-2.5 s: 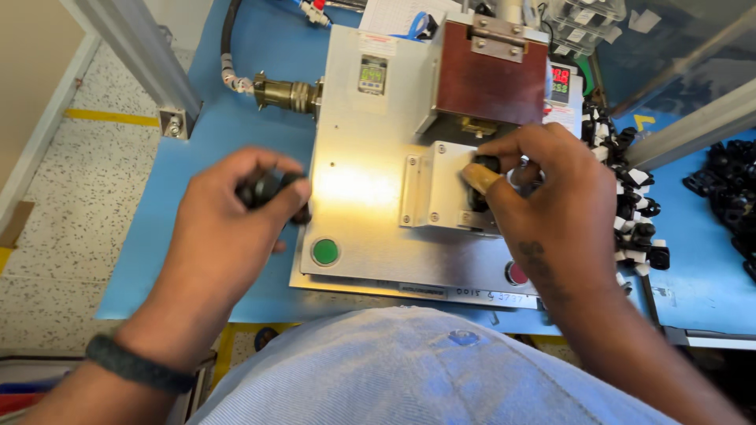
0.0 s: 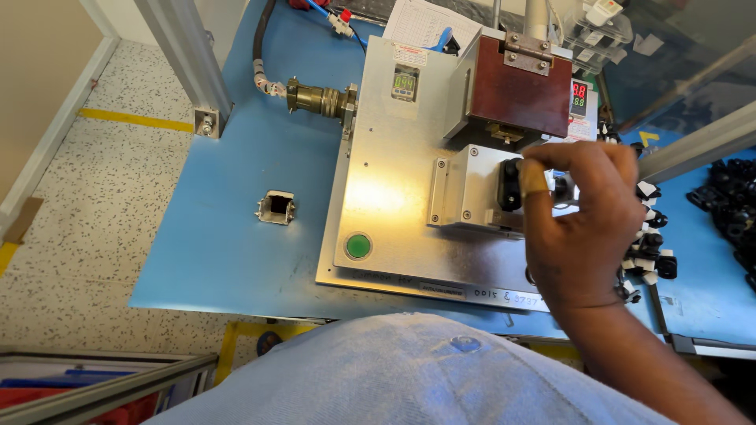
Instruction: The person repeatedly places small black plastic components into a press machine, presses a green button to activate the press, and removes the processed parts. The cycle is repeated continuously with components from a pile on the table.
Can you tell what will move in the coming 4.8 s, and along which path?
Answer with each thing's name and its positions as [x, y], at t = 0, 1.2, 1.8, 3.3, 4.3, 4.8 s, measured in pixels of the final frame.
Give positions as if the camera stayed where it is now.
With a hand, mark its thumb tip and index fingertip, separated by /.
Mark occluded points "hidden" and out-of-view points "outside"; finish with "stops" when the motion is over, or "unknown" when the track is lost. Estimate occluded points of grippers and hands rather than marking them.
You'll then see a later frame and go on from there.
small black plastic component: hidden [321, 242] [376, 201] [307, 222] [183, 269] hidden
small black plastic component: [509, 185] [521, 189] [521, 189] [328, 222] [217, 248] hidden
small black plastic component: hidden hidden [626, 244] [513, 188] [526, 195] [504, 195]
right hand: [526, 175]/[526, 176] [568, 283]/[562, 275] [620, 250]/[641, 253] [578, 210]/[597, 183] [545, 207]/[554, 180] [522, 200]/[526, 197]

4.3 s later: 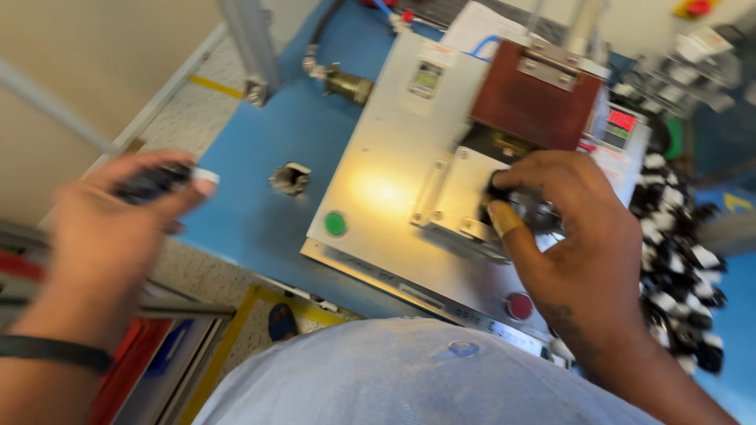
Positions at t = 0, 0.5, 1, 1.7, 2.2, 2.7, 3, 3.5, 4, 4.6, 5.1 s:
small black plastic component: [499, 198] [480, 197] [486, 189] [487, 193] [487, 193] [487, 193] [487, 193] [502, 177] [276, 157] [279, 161] [285, 211]
small black plastic component: hidden hidden hidden hidden hidden hidden [580, 232] [678, 209] [487, 180] [498, 186] [498, 186]
right hand: [509, 212]/[521, 181] [495, 203]/[496, 199] [507, 206]/[500, 195] [568, 311]/[594, 306] [548, 323]/[551, 315] [578, 257]/[581, 245] [573, 231]/[577, 220] [696, 229]/[701, 201] [473, 197]/[495, 177] [521, 237]/[547, 214] [504, 318]/[514, 299]

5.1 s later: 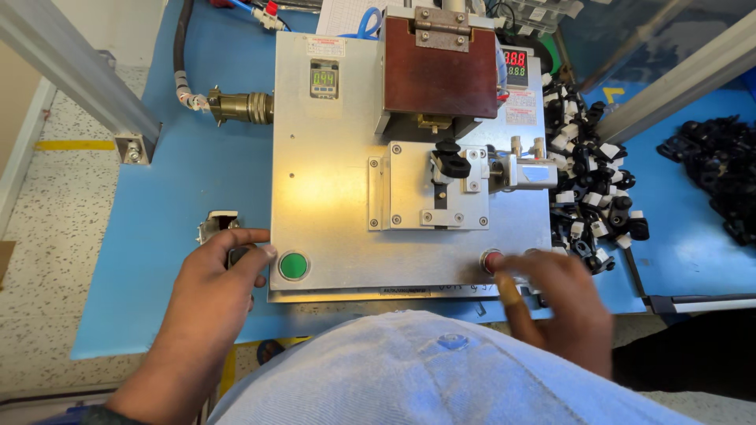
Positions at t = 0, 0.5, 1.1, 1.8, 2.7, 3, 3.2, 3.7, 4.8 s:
small black plastic component: [242, 257] [240, 268] [240, 271] [236, 271] [250, 256] [246, 257] [247, 254] [250, 255] [254, 258]
small black plastic component: [450, 162] [450, 162] [450, 162] [453, 200] [446, 174] [448, 173] [448, 170] [446, 171] [439, 174]
left hand: [271, 248]/[272, 244] [276, 257]/[277, 250] [277, 262]/[277, 253] [272, 261]/[272, 253] [296, 259]/[283, 248] [294, 260]/[287, 250] [295, 258]/[291, 252] [298, 260]/[294, 252] [302, 277]/[292, 239]
right hand: [496, 276]/[498, 256] [497, 292]/[501, 263] [518, 261]/[533, 236] [491, 175]/[464, 163] [444, 174]/[433, 148] [448, 172]/[437, 148] [447, 172]/[437, 146] [539, 213]/[565, 180] [430, 193]/[433, 164]

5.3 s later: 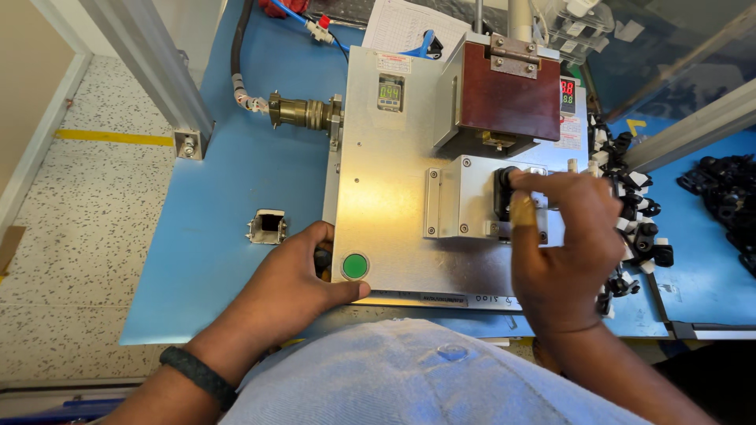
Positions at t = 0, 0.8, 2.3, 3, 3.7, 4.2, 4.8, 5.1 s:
small black plastic component: [321, 260] [321, 256] [453, 187] [330, 124] [302, 255] [295, 268] hidden hidden
small black plastic component: [506, 194] [510, 201] [510, 201] [372, 136] [318, 249] [308, 257] [308, 267] [287, 252]
small black plastic component: hidden hidden [569, 207] [502, 201] [515, 199] [515, 199] [520, 205] [513, 195]
left hand: [372, 288]/[355, 246] [364, 267]/[352, 259] [496, 201]/[480, 172] [384, 110]/[367, 110] [357, 267]/[340, 257] [348, 269]/[329, 258] [321, 254]/[318, 250] [310, 241]/[303, 246]
right hand: [523, 189]/[521, 183] [585, 260]/[601, 245] [561, 207]/[570, 196] [511, 201]/[498, 175] [553, 229]/[580, 177] [556, 279]/[552, 268] [521, 213]/[532, 183] [524, 205]/[518, 196]

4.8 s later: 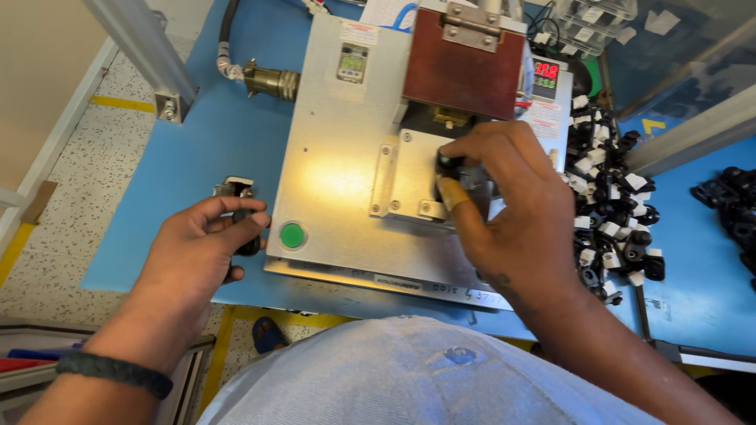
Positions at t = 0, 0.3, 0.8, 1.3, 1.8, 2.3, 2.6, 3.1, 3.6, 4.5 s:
small black plastic component: [246, 231] [224, 214] [232, 214] [247, 216] [253, 213] [246, 215] [239, 219] [345, 159] [416, 78] hidden
small black plastic component: [448, 175] [439, 163] [422, 163] [422, 156] [436, 171] [436, 171] [436, 171] [436, 171] [450, 108] [242, 216]
small black plastic component: hidden hidden hidden hidden hidden hidden hidden [586, 257] [502, 166] [438, 167]
left hand: [259, 219]/[261, 215] [247, 204]/[245, 210] [258, 215]/[264, 219] [277, 217]/[275, 225] [295, 232]/[282, 224] [288, 233]/[277, 230] [281, 235]/[263, 228] [393, 170]/[374, 146] [459, 107]/[442, 84] [286, 235]/[275, 225]
right hand: [451, 186]/[459, 150] [453, 176]/[441, 163] [443, 153]/[430, 140] [442, 143]/[424, 137] [527, 268]/[548, 258] [517, 268]/[517, 268] [525, 270]/[520, 262] [577, 266]/[581, 242] [522, 173]/[520, 142] [497, 200]/[525, 161]

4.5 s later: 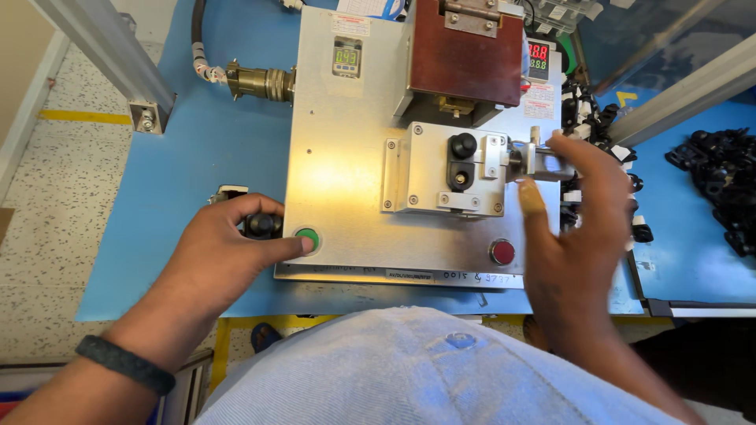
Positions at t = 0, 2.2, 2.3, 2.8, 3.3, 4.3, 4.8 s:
small black plastic component: [461, 162] [472, 163] [474, 171] [460, 167] [460, 167] [469, 161] [427, 90]
small black plastic component: hidden hidden hidden hidden hidden [611, 220] [474, 176]
right hand: [521, 190]/[548, 151] [464, 146]/[471, 147] [465, 139]/[472, 144] [530, 244]/[552, 225] [541, 260]/[538, 263] [638, 218]/[643, 205] [494, 159]/[492, 141]

